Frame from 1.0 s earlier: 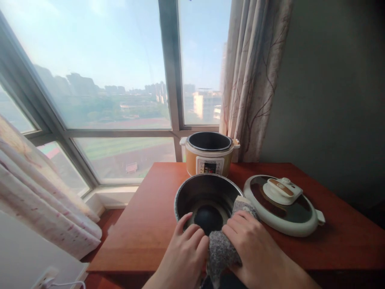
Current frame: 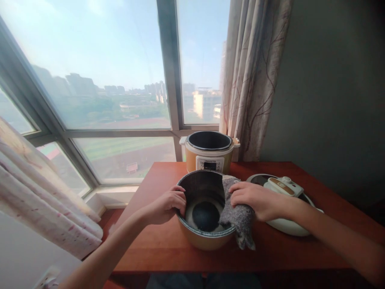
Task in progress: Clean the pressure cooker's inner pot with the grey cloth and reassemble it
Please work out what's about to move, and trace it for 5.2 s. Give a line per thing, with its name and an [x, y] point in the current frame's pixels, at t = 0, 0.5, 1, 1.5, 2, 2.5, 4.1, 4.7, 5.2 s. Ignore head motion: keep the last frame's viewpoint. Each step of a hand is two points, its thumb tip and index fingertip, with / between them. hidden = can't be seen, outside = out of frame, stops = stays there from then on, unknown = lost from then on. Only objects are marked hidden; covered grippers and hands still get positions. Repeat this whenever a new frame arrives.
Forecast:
grey cloth: [237, 214] [238, 221] [231, 239] [236, 222] [233, 209] [233, 209] [220, 212] [224, 205] [231, 201]
left hand: [181, 208]/[181, 222] [178, 221]/[189, 223] [207, 247]/[211, 250] [184, 217]/[188, 230] [182, 215]/[185, 229] [205, 237]/[218, 219] [228, 223]/[232, 209] [233, 201]/[233, 198] [232, 219]/[240, 205]
right hand: [246, 217]/[233, 212] [241, 228]/[235, 221] [226, 254]/[225, 236] [242, 229]/[232, 216] [244, 213]/[238, 182] [253, 212]/[237, 214] [244, 189]/[243, 182] [240, 196]/[234, 189] [242, 197]/[235, 191]

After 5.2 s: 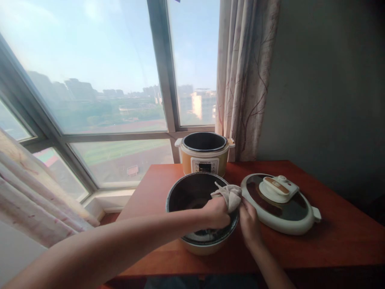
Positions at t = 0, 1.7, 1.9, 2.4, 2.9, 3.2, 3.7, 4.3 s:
grey cloth: [227, 202] [224, 221] [208, 237] [212, 231] [215, 205] [217, 208] [215, 234] [226, 218]
left hand: [227, 221]/[235, 206] [210, 234]/[215, 234] [189, 237]/[190, 236] [194, 235]/[194, 236] [219, 199]/[220, 194] [224, 213]/[227, 205] [193, 234]/[196, 239] [217, 236]/[217, 233]
right hand: [236, 198]/[230, 193] [235, 195]/[232, 188] [234, 194]/[233, 186] [240, 213]/[241, 201] [233, 222]/[240, 206] [233, 221]/[239, 205] [242, 201]/[245, 190] [240, 214]/[244, 201]

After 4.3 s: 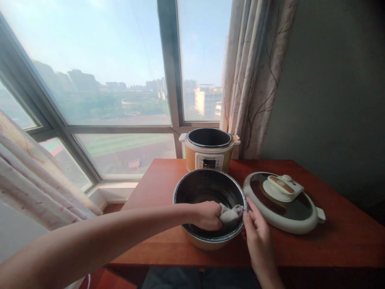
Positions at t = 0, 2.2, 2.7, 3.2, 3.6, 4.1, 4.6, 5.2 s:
grey cloth: [229, 214] [234, 204] [221, 224] [225, 220] [230, 209] [225, 219] [220, 230] [225, 226]
left hand: [220, 231]/[219, 228] [230, 221]/[239, 215] [199, 227]/[203, 233] [206, 226]/[211, 230] [226, 224]/[231, 221] unknown
right hand: [244, 211]/[248, 199] [247, 205]/[245, 194] [245, 193]/[246, 183] [247, 198]/[246, 190] [246, 203]/[245, 192] [248, 202]/[245, 191] [246, 192]/[248, 182] [247, 212]/[248, 200]

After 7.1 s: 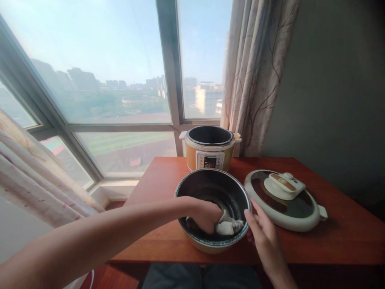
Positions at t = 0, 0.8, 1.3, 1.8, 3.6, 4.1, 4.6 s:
grey cloth: [227, 224] [237, 204] [218, 225] [224, 222] [221, 200] [211, 199] [220, 212]
left hand: [209, 233]/[214, 233] [223, 222]/[233, 217] [200, 228]/[202, 230] [209, 229]/[211, 229] [227, 211]/[218, 213] [203, 202]/[203, 200] [226, 221]/[228, 222]
right hand: [248, 209]/[247, 198] [246, 190]/[240, 184] [243, 185]/[238, 182] [245, 209]/[248, 196] [247, 193]/[247, 184] stops

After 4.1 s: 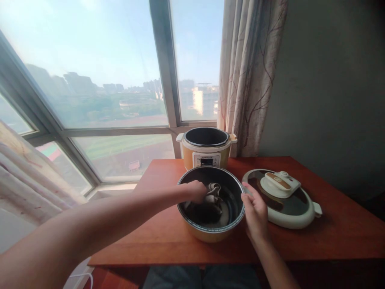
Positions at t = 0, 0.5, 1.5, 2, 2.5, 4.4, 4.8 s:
grey cloth: [209, 199] [217, 212] [224, 215] [203, 215] [211, 198] [205, 197] [217, 207]
left hand: [201, 203]/[201, 201] [223, 221]/[225, 221] [208, 224]/[215, 227] [197, 209]/[197, 213] [216, 195]/[211, 199] [203, 199]/[202, 203] [210, 202]/[214, 199]

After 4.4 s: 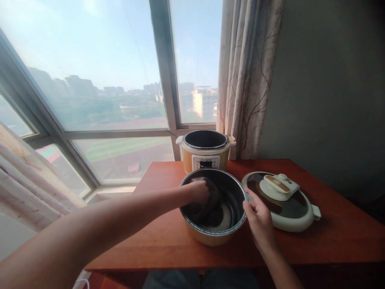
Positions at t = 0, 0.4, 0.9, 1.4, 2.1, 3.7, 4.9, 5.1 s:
inner pot with dark interior: [214, 206] [213, 207] [212, 207] [209, 207] [209, 207] [193, 208] [185, 199] [185, 202]
grey cloth: [205, 201] [217, 211] hidden hidden [246, 213] [250, 203] [193, 204] [181, 176]
left hand: [203, 202]/[201, 207] [209, 206]/[213, 203] unknown
right hand: [242, 201]/[244, 189] [242, 201]/[245, 189] [242, 199]/[244, 189] [235, 204]/[240, 181] [265, 194]/[251, 185] [259, 195]/[252, 189] [192, 228]/[190, 199] [184, 190]/[181, 170]

